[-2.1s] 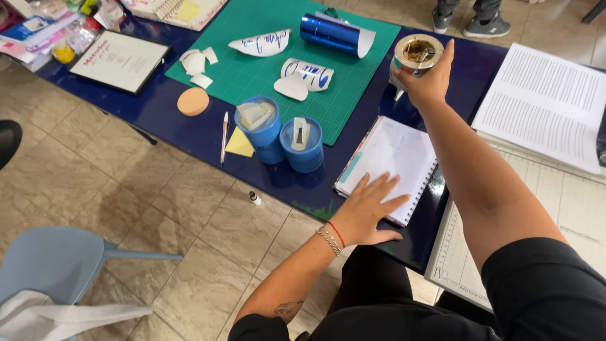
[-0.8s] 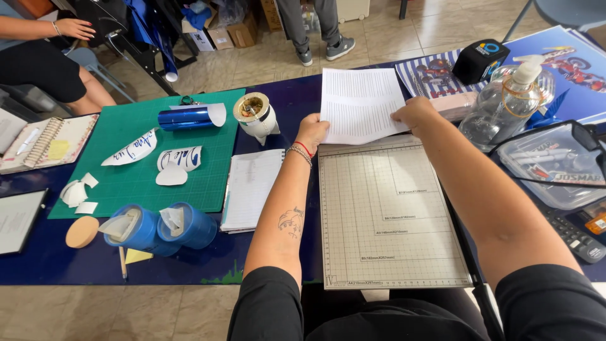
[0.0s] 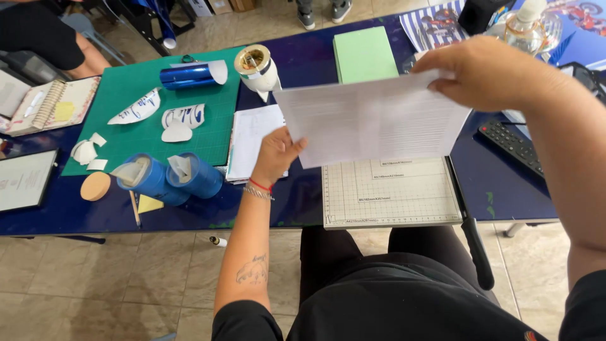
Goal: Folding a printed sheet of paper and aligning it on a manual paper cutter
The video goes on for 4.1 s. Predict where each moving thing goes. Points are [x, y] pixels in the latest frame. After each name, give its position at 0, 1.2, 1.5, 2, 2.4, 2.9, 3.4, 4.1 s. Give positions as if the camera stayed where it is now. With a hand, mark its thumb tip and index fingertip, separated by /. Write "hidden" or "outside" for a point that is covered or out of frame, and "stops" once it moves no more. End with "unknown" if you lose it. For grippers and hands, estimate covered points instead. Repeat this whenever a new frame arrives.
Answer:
white lined printed sheets: [371, 120] [382, 144] [390, 137] [379, 126] [380, 127] [381, 129] [378, 129] [376, 124]
left hand: [305, 141]/[284, 151] [314, 161]/[319, 164] [314, 165]/[313, 152] [316, 165]/[319, 159] [317, 167]/[320, 160] [316, 167]/[317, 154] [313, 164]/[316, 154] [313, 163]/[317, 156]
right hand: [435, 84]/[412, 68] [437, 130]/[440, 115] [437, 128]/[438, 121] [426, 131]/[427, 114] [426, 130]/[428, 113] [430, 133]/[430, 116] [425, 134]/[425, 118] [423, 133]/[423, 119]

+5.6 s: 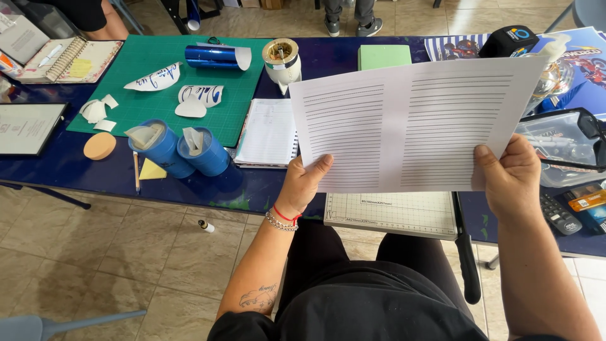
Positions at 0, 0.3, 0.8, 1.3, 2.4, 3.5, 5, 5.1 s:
white lined printed sheets: [400, 130] [380, 167] [389, 170] [398, 168] [393, 168] [394, 170] [415, 140] [413, 147]
left hand: [330, 159]/[335, 148] [327, 182]/[328, 171] [325, 182]/[323, 164] [328, 176]/[329, 160] [331, 171]/[334, 163] [325, 170]/[330, 161] [365, 164]/[363, 145] [384, 173]/[381, 157]
right hand: [482, 147]/[487, 139] [441, 174]/[444, 165] [451, 173]/[452, 150] [459, 173]/[456, 154] [455, 174]/[453, 155] [457, 176]/[457, 157] [461, 188]/[466, 171] [456, 195]/[460, 178]

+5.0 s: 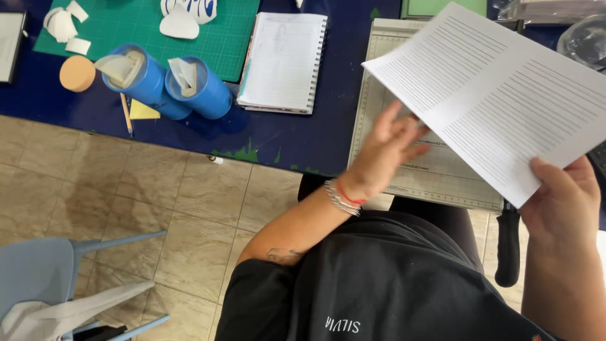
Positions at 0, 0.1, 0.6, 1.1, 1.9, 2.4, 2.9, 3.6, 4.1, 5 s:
white lined printed sheets: [483, 90] [483, 103] [455, 124] [433, 120] [431, 114] [423, 112] stops
left hand: [412, 125]/[409, 94] [436, 140]/[433, 112] [403, 136]/[418, 111] [377, 159]/[366, 115] [374, 198]/[361, 169] [372, 202]/[336, 137] [374, 202]/[340, 136] [372, 196]/[342, 136] [374, 199]/[349, 137] [374, 196]/[354, 139]
right hand: [534, 163]/[548, 141] [526, 174]/[538, 151] [583, 186]/[578, 144] [491, 197]/[486, 172] [492, 195]/[486, 170] [492, 196]/[487, 169] [492, 196]/[488, 171] [490, 197]/[487, 171] [485, 199]/[483, 172] [481, 198]/[481, 172]

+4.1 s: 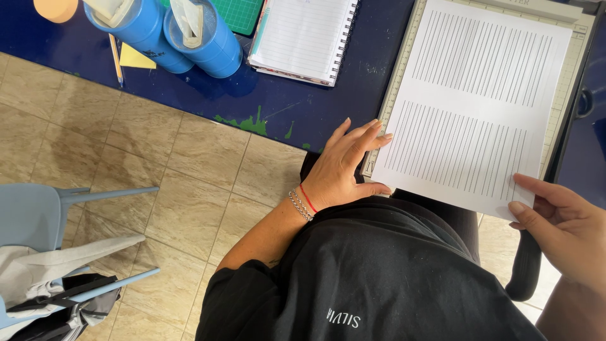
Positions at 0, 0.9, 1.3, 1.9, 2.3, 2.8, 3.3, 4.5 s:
white lined printed sheets: [468, 102] [468, 104] [469, 105] [469, 106] [474, 107] [468, 123] [549, 86] [382, 35]
paper cutter blade arm with black handle: [558, 150] [558, 150] [558, 150] [558, 150] [558, 150] [558, 150] [558, 150] [567, 175]
left hand: [392, 195]/[379, 124] [394, 192]/[383, 125] [394, 192]/[384, 127] [394, 192]/[385, 128] [397, 192]/[388, 129] [404, 124]/[383, 57] [400, 85]/[409, 69] [315, 114]/[326, 89]
right hand: [514, 208]/[517, 178] [511, 208]/[516, 179] [514, 207]/[517, 179] [513, 206]/[517, 179] [526, 202]/[524, 181] [580, 185]/[568, 169] outside [538, 265]/[580, 252]

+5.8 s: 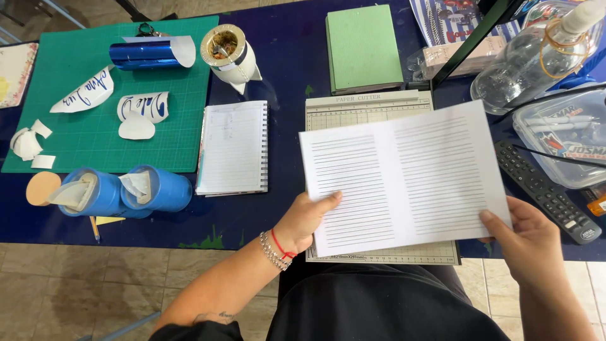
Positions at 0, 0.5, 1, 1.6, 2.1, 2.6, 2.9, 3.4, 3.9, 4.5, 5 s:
white lined printed sheets: [400, 180] [434, 171] [446, 166] [446, 160] [446, 157] [448, 157] [446, 157] stops
left hand: [341, 196]/[348, 187] [343, 183]/[333, 155] [378, 204]/[367, 147] [377, 199]/[366, 146] [379, 198]/[367, 143] [380, 198]/[369, 144] [380, 198]/[368, 145] [380, 200]/[366, 147] [381, 198]/[366, 145] [380, 205]/[361, 138] [380, 204]/[362, 143]
right hand: [484, 213]/[487, 199] [518, 209]/[527, 203] [538, 205]/[552, 193] [539, 198]/[554, 185] [532, 193]/[537, 180] [534, 194]/[546, 174] [532, 196]/[545, 175] [534, 196]/[552, 179] [533, 193]/[551, 173] [535, 194]/[527, 218] [533, 194]/[529, 202]

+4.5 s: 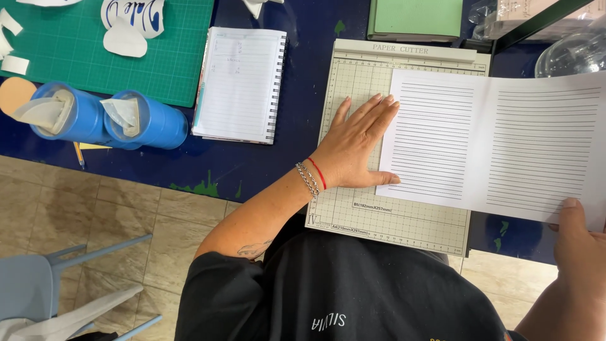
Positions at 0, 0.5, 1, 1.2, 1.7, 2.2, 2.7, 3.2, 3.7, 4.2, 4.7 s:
white lined printed sheets: [485, 144] [484, 144] [492, 143] [493, 142] [490, 141] [486, 143] [491, 143] [487, 141] [491, 148] [508, 132] [477, 174]
left hand: [399, 184]/[396, 104] [399, 184]/[395, 110] [401, 181]/[400, 111] [402, 180]/[403, 108] [402, 181]/[402, 109] [401, 182]/[400, 110] [402, 183]/[400, 110] [400, 182]/[400, 111] [398, 184]/[396, 115] [380, 123]/[391, 103] [366, 157]/[380, 141]
right hand: [570, 200]/[549, 222] [571, 202]/[561, 208] [576, 204]/outside [574, 201]/outside [568, 201]/outside [570, 204]/outside [549, 206]/[555, 196] [582, 210]/[604, 203] [580, 190]/[587, 178] [599, 194]/outside [549, 204]/[567, 199]

